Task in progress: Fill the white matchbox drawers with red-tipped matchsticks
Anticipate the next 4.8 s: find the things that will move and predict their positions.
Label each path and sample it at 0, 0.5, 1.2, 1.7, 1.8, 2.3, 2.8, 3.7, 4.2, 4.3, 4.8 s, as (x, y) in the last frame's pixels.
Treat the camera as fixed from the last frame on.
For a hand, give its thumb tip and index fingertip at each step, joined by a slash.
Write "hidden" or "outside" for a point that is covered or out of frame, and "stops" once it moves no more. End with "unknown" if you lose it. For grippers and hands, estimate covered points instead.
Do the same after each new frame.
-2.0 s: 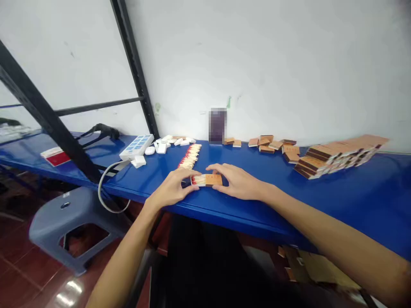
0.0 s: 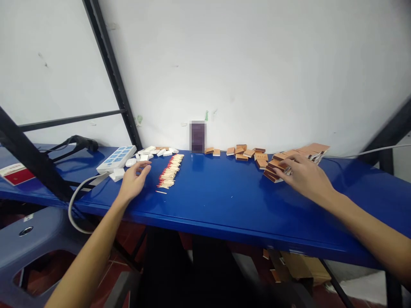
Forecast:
white matchbox drawer: hidden hidden hidden (193, 198) (189, 199) (187, 198) (186, 198) (187, 198) (184, 193) (181, 195) (180, 198)
brown matchbox sleeve: (216, 152) (216, 152) (216, 152) (218, 155) (217, 158) (224, 170) stops
left hand: (151, 166)/(151, 163) (151, 161)/(153, 155) (164, 160)/(167, 156) (189, 179)/(199, 190) (193, 185)/(198, 190) (186, 182)/(187, 181) (163, 191)/(163, 189) (162, 190)/(162, 194) (164, 188)/(163, 193) (167, 187)/(167, 193) (177, 187)/(174, 193)
right hand: (276, 168)/(279, 169) (268, 171)/(274, 161) (247, 174)/(245, 173) (214, 160)/(217, 159) (216, 166)/(219, 164) (196, 208)/(184, 182) (190, 203)/(184, 193) (192, 203)/(184, 192) (189, 200)/(190, 191) (185, 200)/(188, 194) (184, 203)/(184, 195)

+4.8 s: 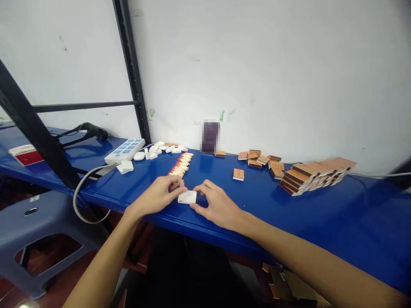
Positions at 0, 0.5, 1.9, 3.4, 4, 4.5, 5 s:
pinch of red-tipped matchsticks: hidden hidden (179, 189) (188, 197) (190, 201) hidden hidden
left hand: (186, 186)/(181, 192) (169, 184)/(170, 186) (177, 185)/(175, 192) (188, 198)/(186, 202) (194, 193)/(182, 192) (169, 187)/(172, 185) (169, 185)/(170, 189)
right hand: (192, 204)/(192, 195) (201, 198)/(193, 189) (198, 202)/(199, 193) (196, 205)/(195, 197) (196, 204)/(193, 195) (199, 202)/(193, 192) (199, 201)/(193, 192)

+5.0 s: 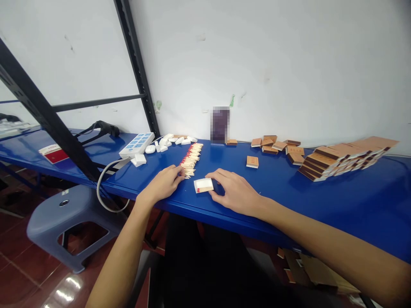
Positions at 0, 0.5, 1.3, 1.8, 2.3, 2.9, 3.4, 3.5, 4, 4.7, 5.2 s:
pinch of red-tipped matchsticks: hidden (184, 178) (204, 184) (204, 189) (204, 189) (208, 188) hidden hidden hidden hidden hidden
left hand: (182, 175)/(183, 179) (182, 173)/(182, 179) (205, 181)/(204, 184) (205, 182)/(203, 188) (205, 192)/(202, 193) (210, 186)/(207, 188) stops

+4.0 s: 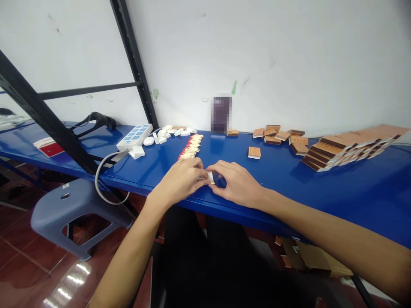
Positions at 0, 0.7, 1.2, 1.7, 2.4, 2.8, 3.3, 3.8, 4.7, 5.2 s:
pinch of red-tipped matchsticks: hidden hidden hidden hidden hidden hidden (191, 172) (195, 169) (193, 170) (203, 178)
left hand: (209, 181)/(208, 180) (209, 181)/(209, 182) (208, 179)/(208, 180) (196, 166)/(200, 169) (182, 167)/(182, 167) (186, 167)/(187, 169) (188, 170)/(185, 174) (194, 168)/(194, 171) (188, 167)/(186, 173) (200, 170)/(201, 173)

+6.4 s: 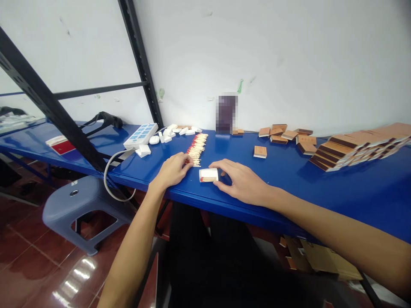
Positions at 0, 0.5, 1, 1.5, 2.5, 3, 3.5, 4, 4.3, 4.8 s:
pinch of red-tipped matchsticks: hidden (196, 167) (203, 165) (211, 172) (202, 164) (204, 171) (211, 173) hidden hidden hidden
left hand: (191, 163)/(191, 166) (190, 165)/(191, 169) (202, 164)/(202, 170) (208, 168)/(208, 172) (199, 161)/(198, 167) (202, 168)/(201, 172) (208, 169)/(207, 171) (190, 162)/(189, 165) (196, 164)/(194, 167) (193, 165)/(193, 169)

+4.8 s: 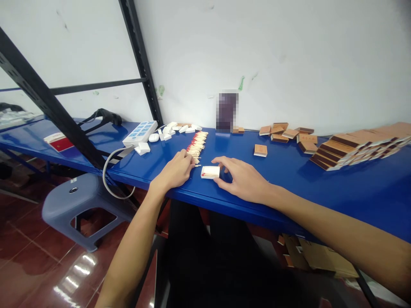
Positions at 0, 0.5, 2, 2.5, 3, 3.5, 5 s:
pinch of red-tipped matchsticks: (197, 165) (212, 171) hidden hidden hidden hidden hidden
pinch of red-tipped matchsticks: hidden hidden hidden (194, 162) (209, 172) (212, 173) hidden
left hand: (193, 163)/(192, 167) (208, 170)/(209, 174) (188, 162)/(188, 163) (188, 161)/(189, 165) (204, 166)/(203, 171) (215, 167)/(212, 169) (208, 170)/(208, 174)

